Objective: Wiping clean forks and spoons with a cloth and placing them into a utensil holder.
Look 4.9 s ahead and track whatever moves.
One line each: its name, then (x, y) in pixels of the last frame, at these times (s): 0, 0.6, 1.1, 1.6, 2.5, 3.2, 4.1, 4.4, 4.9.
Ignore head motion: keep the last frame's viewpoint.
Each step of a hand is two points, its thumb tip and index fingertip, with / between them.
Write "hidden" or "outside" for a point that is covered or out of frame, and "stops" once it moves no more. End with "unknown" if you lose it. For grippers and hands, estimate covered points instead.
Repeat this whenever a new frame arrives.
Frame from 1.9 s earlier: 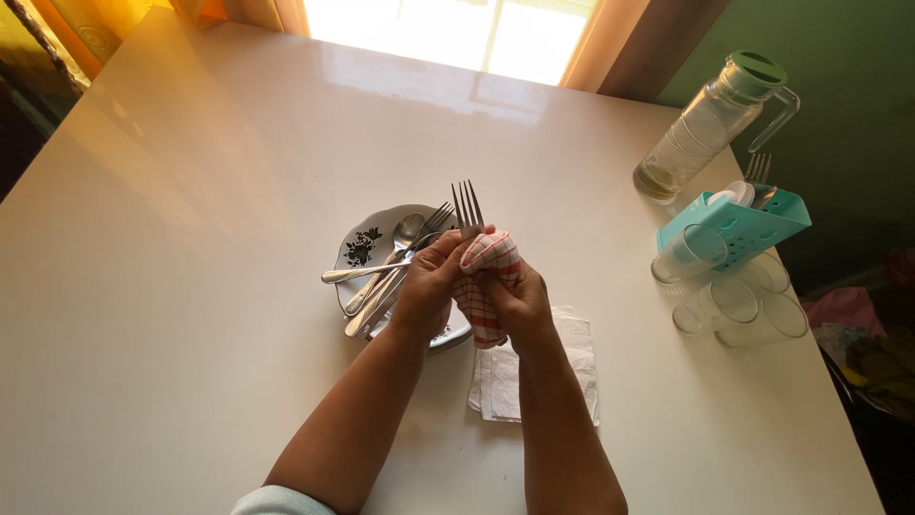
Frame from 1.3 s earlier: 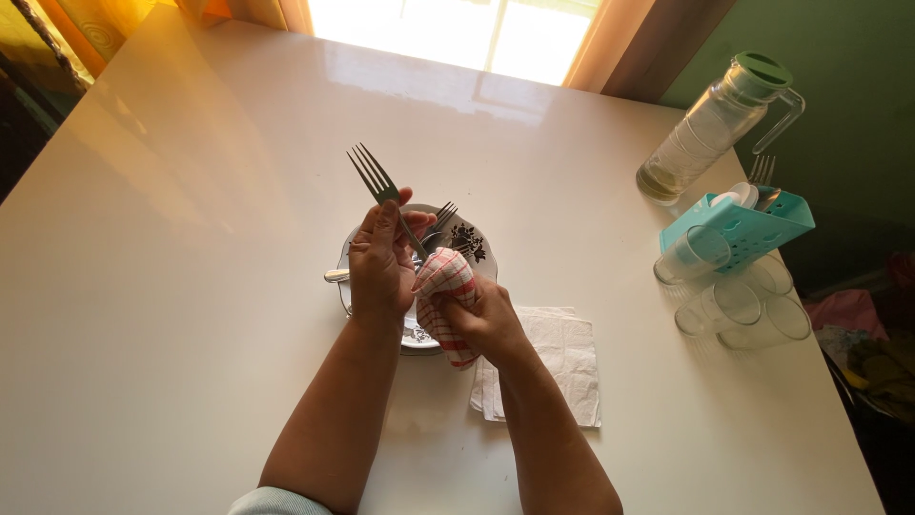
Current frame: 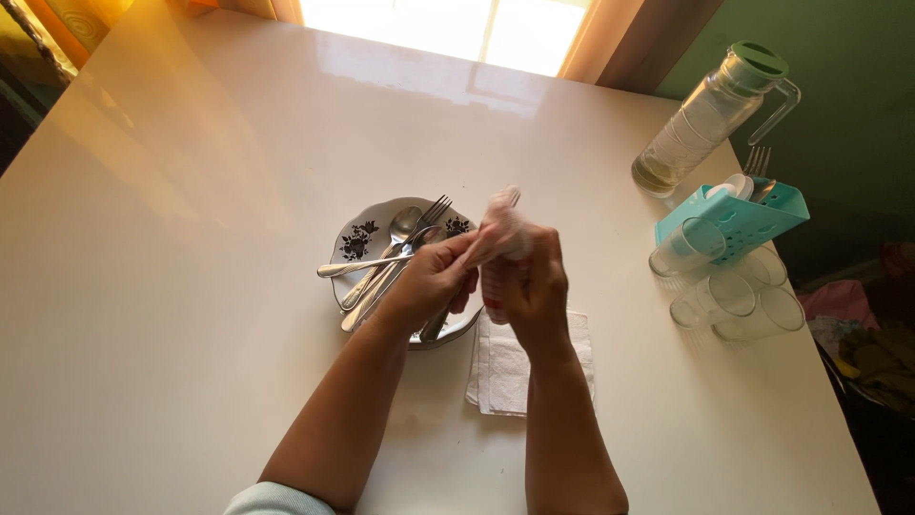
red and white checked cloth: (500, 243) (470, 241) (584, 227) (515, 233) (540, 241) (562, 247) (447, 290) (477, 283) (478, 283)
metal fork: (465, 278) (454, 273) (455, 262) (468, 289) (468, 269) (486, 297) (414, 227) (464, 247) (430, 228)
left hand: (478, 253)/(497, 232) (464, 252)/(481, 265) (474, 260)/(483, 240) (495, 281)/(502, 276) (478, 261)/(491, 263) (506, 299)/(511, 295) (411, 220)/(413, 204) (464, 240)/(474, 225) (416, 216)/(429, 203)
right hand: (496, 253)/(506, 241) (477, 262)/(483, 233) (586, 239)/(598, 225) (520, 256)/(525, 226) (562, 226)/(538, 213) (582, 236)/(560, 222) (441, 294)/(433, 271) (469, 276)/(461, 261) (467, 285)/(464, 257)

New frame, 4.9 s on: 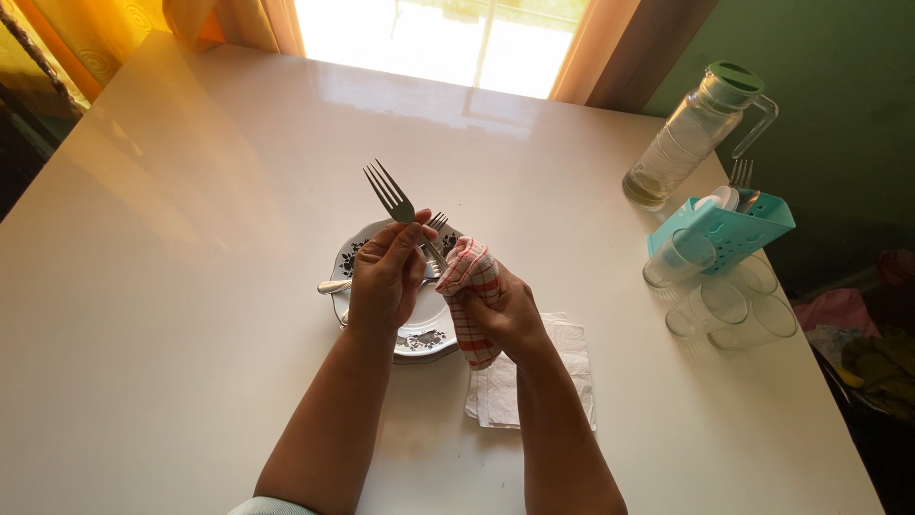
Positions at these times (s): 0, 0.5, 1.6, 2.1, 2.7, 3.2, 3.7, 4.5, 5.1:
red and white checked cloth: (470, 292) (466, 293) (455, 306) (462, 297) (514, 248) (539, 256) (527, 260) (545, 259) (538, 267)
metal fork: (423, 240) (436, 251) (412, 246) (441, 240) (462, 257) (500, 308) (492, 305) (502, 296) (493, 283)
left hand: (409, 229)/(421, 216) (435, 239)/(453, 219) (397, 223)/(425, 213) (441, 242)/(471, 232) (461, 254)/(479, 269) (505, 301)/(509, 321) (499, 300)/(503, 313) (504, 303)/(515, 290) (494, 278)/(503, 286)
right hand: (461, 294)/(457, 267) (463, 297)/(462, 255) (451, 307)/(441, 294) (455, 291)/(449, 278) (548, 244)/(518, 226) (547, 244)/(533, 236) (527, 250)/(522, 238) (544, 245)/(542, 234) (546, 248)/(530, 240)

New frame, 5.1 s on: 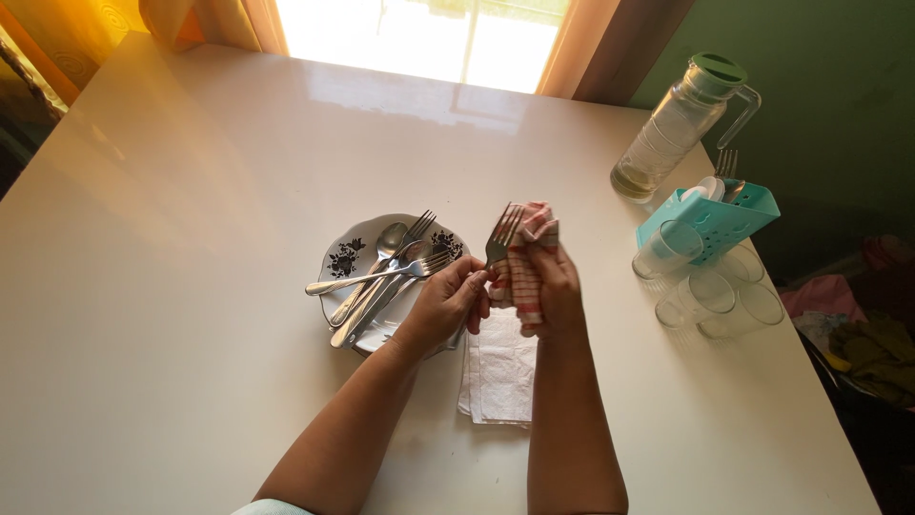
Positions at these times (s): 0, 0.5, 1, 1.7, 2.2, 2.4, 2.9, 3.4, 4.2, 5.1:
red and white checked cloth: (526, 259) (528, 266) (569, 263) (795, 212) (815, 162) (790, 171) (755, 194) (750, 197) (737, 179) (578, 229)
metal fork: (482, 278) (494, 290) (527, 278) (757, 221) (797, 172) (772, 182) (699, 182) stops
turquoise utensil holder: (708, 222) (708, 222) (708, 222) (708, 222) (705, 226) (702, 218) (695, 217) (688, 218) (676, 198) (686, 205)
left hand: (482, 272)/(493, 280) (497, 286)/(502, 285) (535, 275)/(534, 273) (742, 212)/(744, 201) (748, 201)/(769, 161) (724, 201)/(741, 159) (680, 196)/(693, 168) (670, 204)/(691, 182) (649, 201)/(655, 161) (503, 257)/(505, 225)
right hand: (533, 240)/(517, 232) (512, 256)/(509, 245) (553, 251)/(562, 224) (794, 198)/(810, 185) (820, 145)/(834, 140) (794, 156)/(809, 148) (752, 179)/(772, 175) (752, 183)/(770, 178) (737, 163)/(761, 158) (597, 218)/(603, 213)

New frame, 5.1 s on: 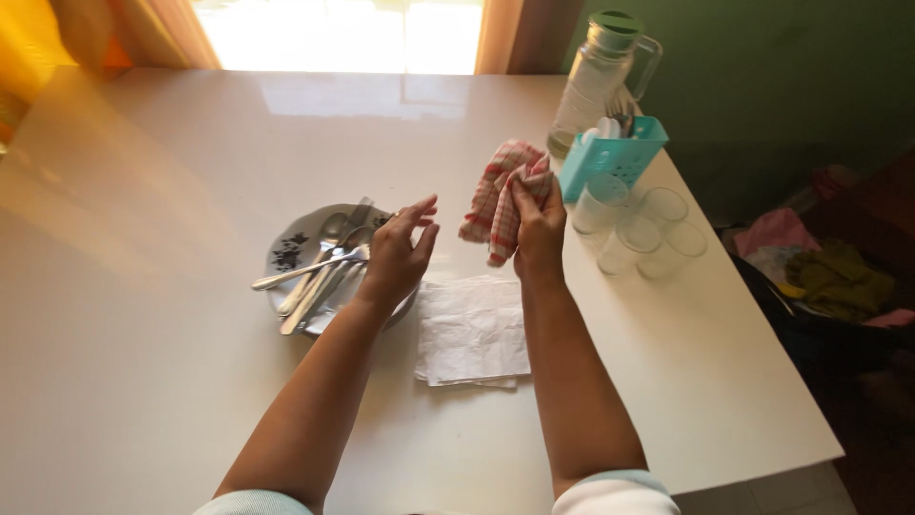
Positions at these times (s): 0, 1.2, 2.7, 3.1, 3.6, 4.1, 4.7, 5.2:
red and white checked cloth: (503, 193) (418, 233) (422, 237) (404, 246) (424, 237) (457, 220) (408, 247) (419, 241)
metal fork: (315, 266) (333, 263) (380, 287) (378, 279) (386, 290) (392, 286) (386, 271) (386, 269)
left hand: (438, 229)/(436, 199) (351, 267)/(351, 258) (404, 267)/(417, 260) (391, 259)/(406, 252) (407, 267)/(425, 254) (404, 264)/(426, 262) (398, 261)/(406, 254) (404, 267)/(409, 258)
right hand: (519, 180)/(523, 175) (433, 217)/(431, 201) (422, 221)/(423, 204) (401, 238)/(390, 232) (421, 219)/(423, 203) (456, 210)/(463, 207) (404, 237)/(401, 214) (420, 225)/(410, 216)

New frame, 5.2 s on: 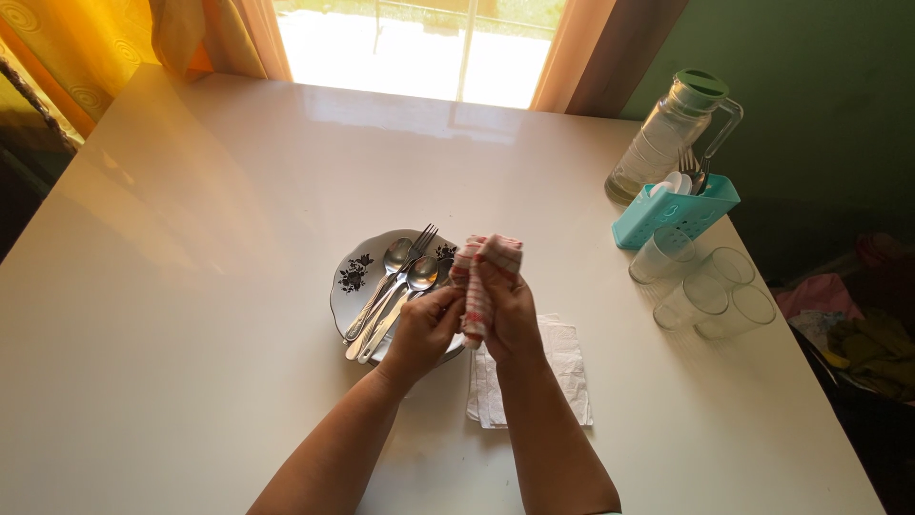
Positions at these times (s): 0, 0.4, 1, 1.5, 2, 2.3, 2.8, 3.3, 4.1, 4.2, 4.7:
red and white checked cloth: (483, 278) (497, 279) (486, 282) (514, 274) (451, 269) (504, 271) (468, 268) (522, 272) (483, 281) (492, 276) (476, 280)
metal fork: (450, 305) (468, 311) (460, 309) (474, 314) (438, 324) (470, 329) (455, 333) (459, 350) (456, 311) (457, 309) (447, 305)
left hand: (465, 302)/(470, 292) (472, 311)/(477, 297) (469, 307)/(475, 298) (475, 316)/(487, 304) (457, 294)/(470, 297) (483, 326)/(501, 322) (470, 309)/(482, 320) (481, 338)/(504, 333) (469, 307)/(472, 305) (468, 309)/(469, 311) (459, 305)/(466, 304)
right hand: (487, 262)/(476, 250) (513, 256)/(495, 248) (495, 263)/(482, 251) (538, 244)/(512, 251) (436, 281)/(451, 250) (497, 261)/(496, 243) (457, 275)/(455, 262) (527, 252)/(518, 243) (481, 271)/(474, 253) (485, 266)/(486, 248) (473, 271)/(468, 259)

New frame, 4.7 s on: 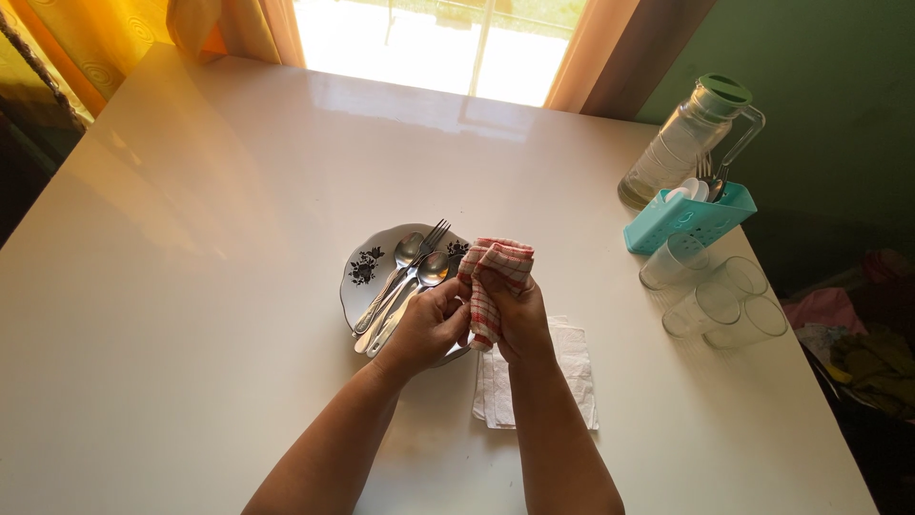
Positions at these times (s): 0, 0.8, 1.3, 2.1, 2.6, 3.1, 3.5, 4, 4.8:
red and white checked cloth: (492, 280) (512, 286) (568, 266) (506, 286) (493, 289) (517, 284) (479, 280) (517, 286) (522, 284)
left hand: (474, 304)/(481, 305) (467, 305)/(468, 291) (475, 298)/(489, 293) (477, 302)/(483, 288) (468, 300)/(473, 292) (481, 310)/(485, 297) (458, 296)/(460, 287) (479, 313)/(478, 308) (483, 316)/(480, 312)
right hand: (490, 271)/(484, 259) (500, 275)/(503, 255) (574, 250)/(573, 231) (524, 260)/(504, 254) (492, 273)/(482, 260) (550, 258)/(526, 244) (479, 276)/(472, 249) (542, 263)/(519, 249) (543, 259)/(521, 245)

